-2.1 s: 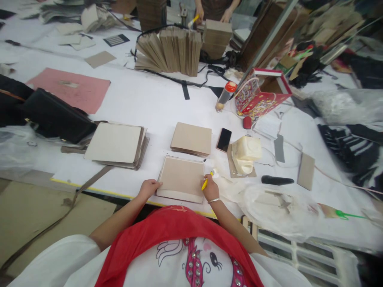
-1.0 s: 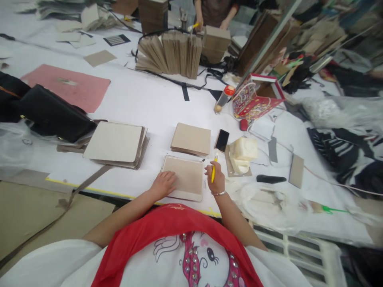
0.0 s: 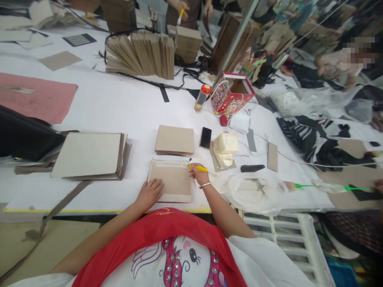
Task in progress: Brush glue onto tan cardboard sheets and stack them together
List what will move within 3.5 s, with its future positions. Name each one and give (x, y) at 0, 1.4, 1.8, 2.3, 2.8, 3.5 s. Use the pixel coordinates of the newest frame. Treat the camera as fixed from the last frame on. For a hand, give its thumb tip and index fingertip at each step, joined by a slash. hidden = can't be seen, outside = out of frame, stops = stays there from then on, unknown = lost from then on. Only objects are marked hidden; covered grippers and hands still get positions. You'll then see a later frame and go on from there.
yellow-handled glue brush: (197, 168) (195, 173) (193, 165) (192, 164) (193, 164) (181, 172)
white tape strip: hidden (173, 177) (170, 165) (170, 163) (172, 163) (166, 166)
left hand: (161, 193)/(164, 186) (158, 173)/(157, 177) (155, 165)/(153, 170) (156, 164)/(153, 169) (157, 165)/(153, 170) (160, 176)/(161, 167)
right hand: (192, 165)/(191, 165) (189, 177)/(191, 171) (189, 165)/(190, 162) (189, 164)/(190, 160) (190, 164)/(190, 160) (180, 174)/(176, 172)

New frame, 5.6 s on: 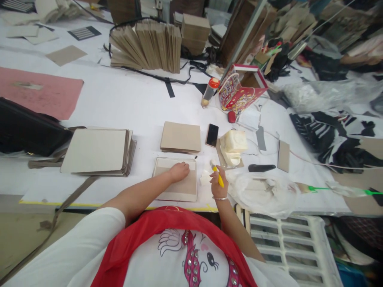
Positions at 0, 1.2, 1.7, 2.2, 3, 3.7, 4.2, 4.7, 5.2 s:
yellow-handled glue brush: (218, 175) (215, 177) (192, 173) (199, 180) (214, 173) (178, 122) (206, 129) (216, 169) (210, 165)
off-white rounded panel: (95, 151) (95, 151) (95, 149) (124, 168) (174, 179) (174, 189) stops
left hand: (185, 172)/(186, 173) (190, 179)/(193, 171) (117, 173)/(110, 159) (136, 187)/(142, 182) (181, 205)/(186, 194) (189, 158)/(188, 146) (188, 152)/(189, 146) (186, 150)/(185, 146) (178, 148)/(175, 143)
right hand: (216, 172)/(216, 167) (210, 172)/(211, 164) (192, 175)/(188, 168) (197, 182)/(197, 174) (209, 169)/(210, 162) (175, 121)/(176, 124) (204, 128)/(203, 129) (213, 168)/(210, 161) (205, 162)/(207, 161)

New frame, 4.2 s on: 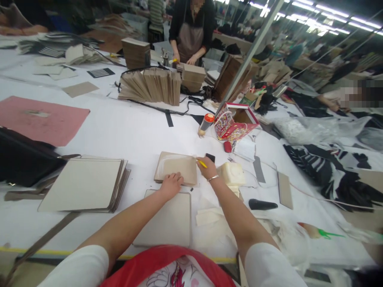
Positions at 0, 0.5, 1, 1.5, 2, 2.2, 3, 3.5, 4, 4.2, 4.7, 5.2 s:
yellow-handled glue brush: (200, 163) (210, 212) (203, 207) (207, 222) (193, 223) (191, 221) (190, 218) (190, 214) (201, 208) (188, 207) (168, 200) (222, 218)
tan cardboard sheet: (177, 167) (175, 168) (168, 168) (171, 210) (164, 214) (163, 213) (164, 213) (163, 214) (164, 217) stops
left hand: (181, 187)/(182, 179) (179, 184)/(178, 179) (168, 190)/(166, 182) (141, 219)/(144, 216) (137, 220)/(136, 226) (138, 218)/(136, 224) (142, 217)/(135, 224) (141, 218)/(136, 220) (153, 232)/(156, 224) (155, 236)/(160, 228) stops
right hand: (198, 162)/(197, 162) (206, 210)/(204, 201) (198, 204)/(200, 201) (197, 220)/(201, 215) (187, 222)/(188, 219) (186, 221)/(187, 218) (188, 219)/(188, 215) (186, 220)/(189, 214) (201, 204)/(196, 198) (194, 201)/(184, 201) (168, 197)/(167, 197) (216, 214)/(215, 207)

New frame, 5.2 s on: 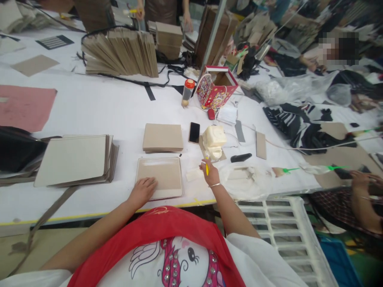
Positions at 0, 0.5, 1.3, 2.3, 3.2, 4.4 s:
yellow-handled glue brush: (206, 167) (208, 169) (180, 167) (178, 159) (177, 165) (182, 139)
white tape strip: (194, 175) (196, 174) (159, 170) (157, 161) (154, 162) hidden
off-white rounded panel: (72, 159) (72, 159) (72, 159) (72, 159) (76, 161) (163, 179)
left hand: (153, 190)/(157, 184) (158, 189)/(159, 183) (147, 171)/(146, 175) (143, 164)/(140, 168) (90, 182)/(92, 176) (164, 179)/(166, 168)
right hand: (201, 165)/(201, 161) (206, 168)/(204, 165) (174, 172)/(175, 165) (175, 160)/(176, 155) (169, 166)/(171, 162) (177, 136)/(176, 139)

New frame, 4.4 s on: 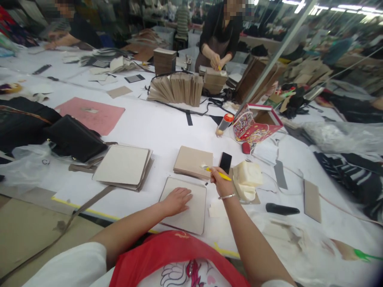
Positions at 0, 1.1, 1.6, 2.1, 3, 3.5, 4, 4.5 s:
yellow-handled glue brush: (217, 173) (222, 166) (221, 168) (213, 190) (221, 200) (216, 210) (209, 206) (208, 205)
off-white rounded panel: (184, 205) (180, 215) stops
tan cardboard sheet: (193, 161) (193, 161) (193, 161) (194, 162) (187, 175) (186, 197) (181, 200) (180, 199)
left hand: (188, 208)/(192, 197) (196, 177)/(200, 170) (197, 174)/(197, 171) (196, 175)/(195, 172) (181, 195)/(177, 187) (161, 197)/(161, 195) (159, 204)/(157, 209) (160, 204)/(156, 209)
right hand: (212, 169)/(209, 170) (221, 164)/(218, 166) (218, 167)/(217, 162) (211, 190)/(209, 184) (215, 196)/(217, 196) (207, 210)/(212, 206) (202, 207)/(205, 204) (203, 205)/(205, 202)

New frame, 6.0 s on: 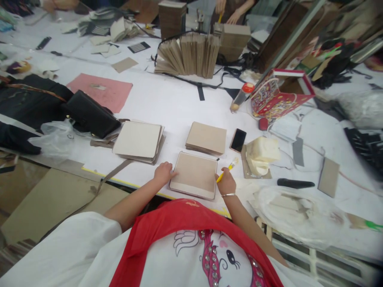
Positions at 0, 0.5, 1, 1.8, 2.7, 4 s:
yellow-handled glue brush: (225, 173) (205, 164) (193, 155) (248, 194) (248, 187) (221, 161)
white tape strip: hidden hidden hidden (236, 185) (232, 189) (199, 160)
left hand: (177, 172)/(174, 172) (197, 174)/(199, 164) (196, 179)/(198, 176) (197, 181)/(200, 176) (223, 190)/(222, 174) (184, 156)/(181, 161)
right hand: (216, 174)/(219, 170) (200, 169)/(199, 164) (191, 152)/(190, 154) (243, 190)/(243, 187) (238, 188)/(242, 184) (214, 161)/(217, 159)

